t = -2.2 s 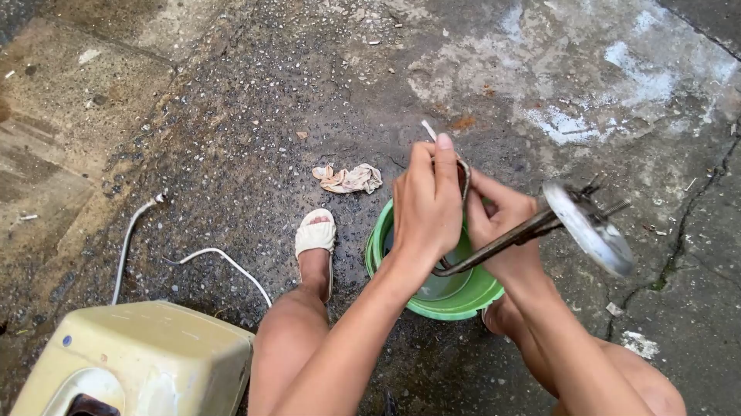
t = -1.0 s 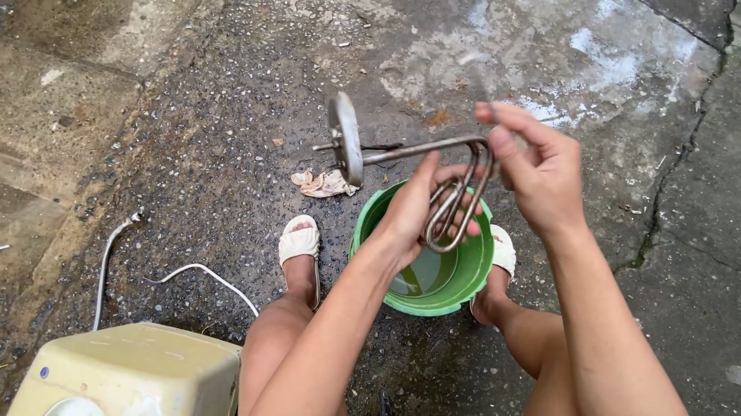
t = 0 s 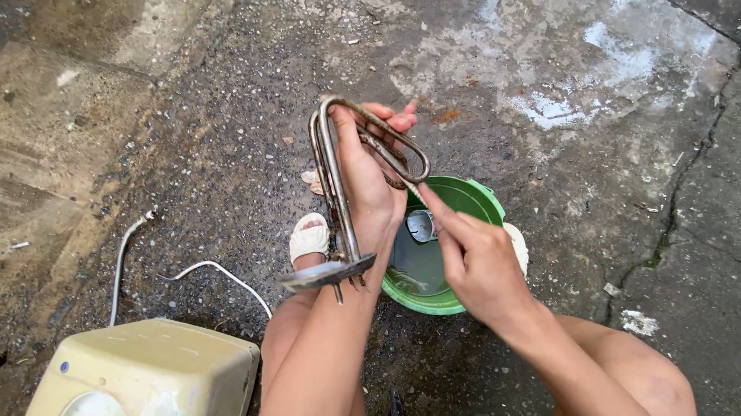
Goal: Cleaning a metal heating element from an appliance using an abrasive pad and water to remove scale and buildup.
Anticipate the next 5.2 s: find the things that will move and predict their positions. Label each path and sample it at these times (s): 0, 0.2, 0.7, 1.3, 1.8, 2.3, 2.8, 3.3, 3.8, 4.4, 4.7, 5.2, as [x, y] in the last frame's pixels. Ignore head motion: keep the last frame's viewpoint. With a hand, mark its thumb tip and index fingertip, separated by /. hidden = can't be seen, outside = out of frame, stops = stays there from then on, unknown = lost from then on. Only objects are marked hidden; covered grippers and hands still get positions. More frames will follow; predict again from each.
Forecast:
metal heating element: [336, 179] [339, 181] [356, 187] [319, 186] [311, 190] [315, 194] [354, 189] [363, 190] [338, 194] [334, 175] [304, 165] [394, 152]
thin metal scraping rod: [417, 194] [417, 189] [408, 193] [395, 190] [400, 186] [399, 160] [424, 191] [419, 195] [416, 212] [428, 170] [440, 183] [457, 190]
left hand: [329, 108]/[385, 111] [329, 105]/[381, 110] [345, 106]/[392, 117] [318, 110]/[366, 116] [321, 131]/[358, 125] [332, 135]/[359, 130] [338, 93]/[397, 115] [348, 103]/[395, 122] [335, 103]/[386, 127] [367, 118]/[402, 136] [349, 98]/[375, 120] [375, 119]/[388, 118]
right hand: [445, 230]/[418, 198] [445, 216]/[419, 186] [440, 232]/[412, 204] [427, 226]/[398, 197] [431, 216]/[402, 189] [433, 199]/[409, 172] [433, 224]/[414, 204] [438, 218]/[420, 203] [434, 231]/[416, 208] [469, 176]/[438, 166] [467, 205]/[450, 190] [415, 218]/[427, 171]

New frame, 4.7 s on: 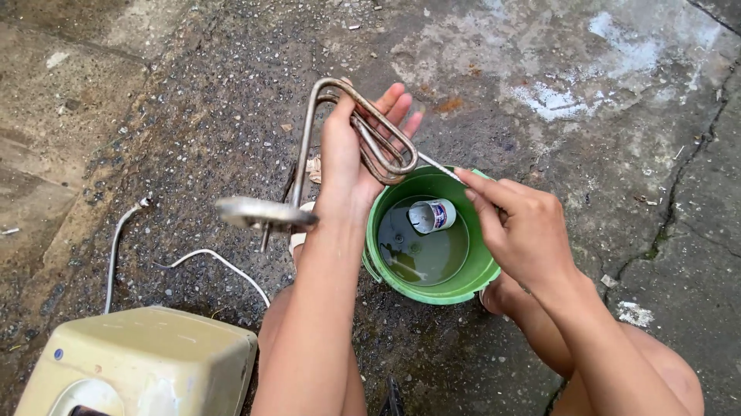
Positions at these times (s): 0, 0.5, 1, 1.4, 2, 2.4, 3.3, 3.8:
metal heating element: [306, 150] [397, 139] [472, 126] [453, 161] [443, 133] [488, 156] [509, 204] [518, 213]
thin metal scraping rod: [446, 171] [463, 178] [496, 163] [528, 149] [499, 146] [472, 108] [487, 122] [496, 131]
left hand: [352, 81]/[380, 105] [379, 104]/[392, 104] [457, 164]/[452, 129] [438, 133]/[476, 154] [443, 129]/[454, 111] [459, 133]/[441, 110] [469, 158]/[405, 88] [489, 162]/[418, 78]
right hand: [472, 194]/[456, 178] [420, 206]/[433, 158] [523, 150]/[511, 128] [521, 176]/[503, 173] [527, 180]/[511, 150] [508, 148]/[485, 145] [497, 154]/[484, 144] [499, 152]/[494, 129]

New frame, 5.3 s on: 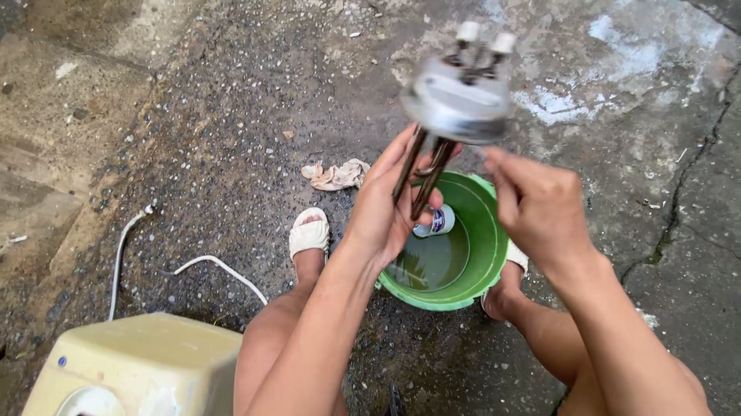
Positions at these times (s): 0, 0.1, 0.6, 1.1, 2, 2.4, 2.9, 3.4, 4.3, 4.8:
metal heating element: [434, 156] [412, 149] [414, 152] [413, 146] [382, 131] [415, 122] [376, 130] [376, 132] [444, 128] [433, 79]
thin metal scraping rod: [480, 153] [465, 168] [467, 150] [451, 173] [490, 149] [508, 143] [511, 136] [477, 121] [498, 134] [506, 109]
left hand: [415, 147]/[424, 125] [411, 150]/[434, 135] [411, 152]/[439, 143] [412, 152]/[439, 147] [375, 115]/[428, 128] [408, 118]/[446, 105] [370, 107]/[457, 116] [368, 122]/[439, 96] [447, 166]/[465, 131] [469, 147]/[471, 104]
right hand: [491, 170]/[479, 165] [484, 187]/[473, 178] [487, 176]/[475, 169] [483, 192]/[466, 190] [512, 170]/[501, 172] [531, 169]/[518, 145] [533, 160]/[519, 135] [494, 164]/[488, 127] [487, 153]/[482, 144] [495, 145]/[501, 136]

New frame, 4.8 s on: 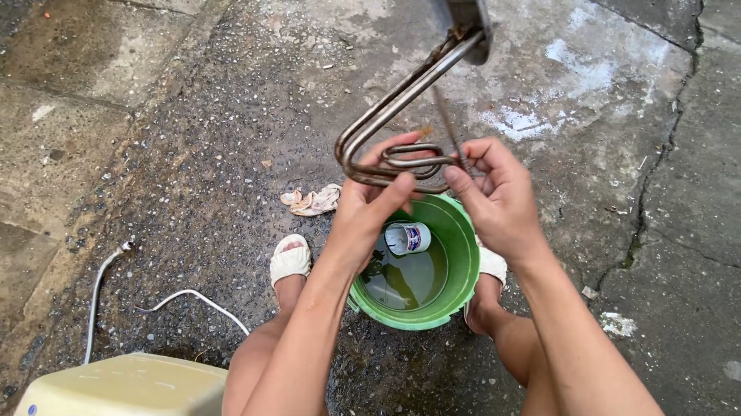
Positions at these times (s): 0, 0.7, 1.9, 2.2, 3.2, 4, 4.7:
metal heating element: [382, 116] [311, 110] [287, 126] [283, 131] [318, 124] [337, 112] [373, 141]
thin metal scraping rod: [454, 139] [397, 178] [368, 175] [366, 183] [363, 196] [391, 182] [493, 159]
left hand: [413, 179]/[418, 137] [345, 138]/[342, 126] [315, 151]/[310, 147] [312, 150]/[307, 148] [325, 144]/[327, 144] [354, 119]/[357, 143] [389, 155]/[378, 151]
right hand: [447, 172]/[453, 163] [437, 211]/[411, 191] [411, 213]/[380, 191] [410, 208]/[378, 190] [406, 229]/[374, 208] [433, 206]/[402, 193] [474, 174]/[446, 182]

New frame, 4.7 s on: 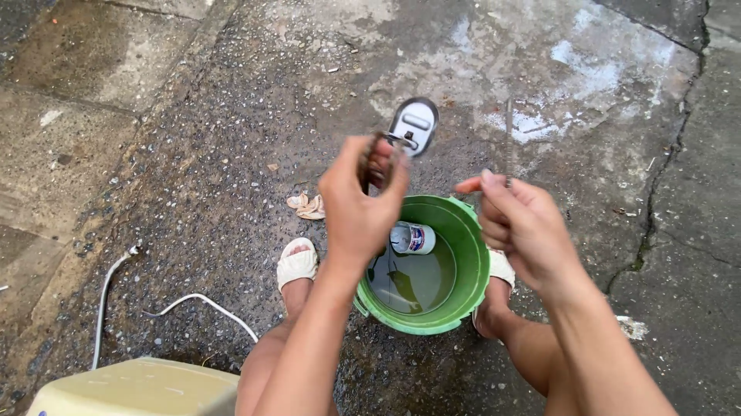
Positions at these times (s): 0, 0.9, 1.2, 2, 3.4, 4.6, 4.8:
metal heating element: [388, 144] [467, 138] [456, 151] [415, 159] [389, 145] [382, 150] [374, 147]
thin metal scraping rod: [508, 162] [508, 152] [490, 147] [464, 154] [425, 185] [418, 194] [416, 196]
left hand: [404, 159]/[393, 155] [459, 169]/[455, 154] [449, 176]/[448, 163] [403, 133]/[411, 116] [375, 131]/[365, 110] [364, 136]/[353, 114] [354, 133]/[344, 111]
right hand: [489, 177]/[460, 185] [479, 175]/[470, 152] [470, 159]/[456, 174] [480, 181]/[456, 163] [452, 207]/[431, 186] [445, 216]/[423, 196] [441, 220]/[418, 189]

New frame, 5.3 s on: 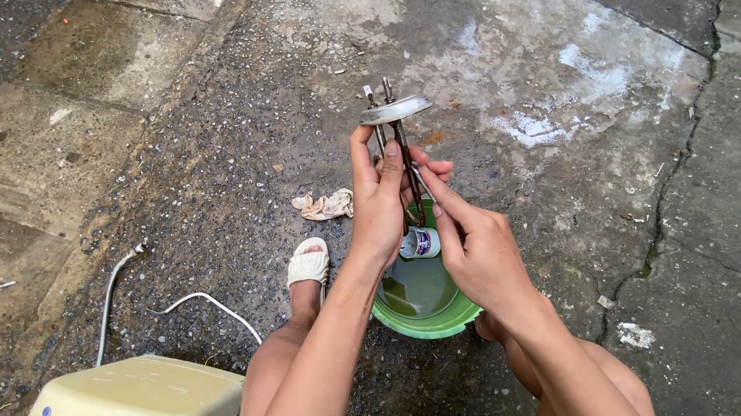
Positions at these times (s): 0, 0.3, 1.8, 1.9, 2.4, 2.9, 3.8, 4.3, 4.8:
metal heating element: [404, 159] [404, 164] [407, 173] [406, 176] [397, 168] [371, 187] [423, 135] [406, 134] [402, 136]
thin metal scraping rod: [426, 187] [421, 185] [419, 177] [417, 183] [445, 187] [509, 173] [530, 164] [511, 172] [500, 166]
left hand: [390, 146]/[378, 120] [392, 152]/[379, 124] [392, 158]/[382, 131] [393, 161]/[385, 135] [377, 147]/[389, 125] [342, 125]/[387, 132] [424, 148]/[439, 134] [425, 129]/[433, 160] [407, 115]/[432, 133]
right hand: [444, 215]/[421, 174] [441, 219]/[419, 177] [441, 216]/[419, 171] [441, 223]/[417, 182] [456, 210]/[440, 170] [480, 160]/[481, 137] [484, 167]/[511, 128] [500, 180]/[481, 156] [494, 164]/[469, 153]

